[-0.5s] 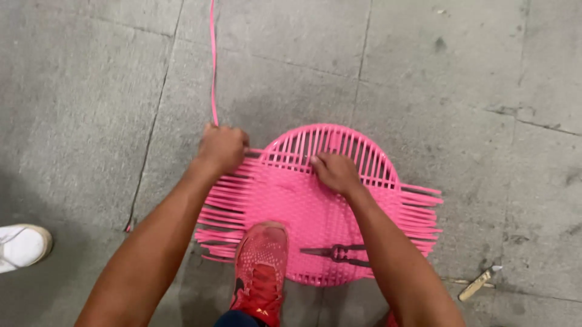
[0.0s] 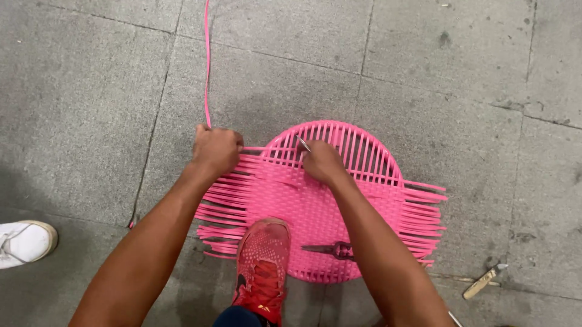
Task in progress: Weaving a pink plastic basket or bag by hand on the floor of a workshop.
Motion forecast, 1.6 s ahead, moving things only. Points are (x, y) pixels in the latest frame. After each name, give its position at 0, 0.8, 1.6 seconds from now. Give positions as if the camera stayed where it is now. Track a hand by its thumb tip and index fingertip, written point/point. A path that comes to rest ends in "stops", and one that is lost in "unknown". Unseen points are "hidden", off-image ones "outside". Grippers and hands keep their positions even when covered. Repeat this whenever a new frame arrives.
long pink plastic strip: (207, 107) (191, 103) (176, 108)
thin metal weaving tool: (305, 145) (322, 140) (321, 142)
right hand: (308, 155)/(299, 149) (309, 149)/(318, 155) (315, 152)/(320, 160)

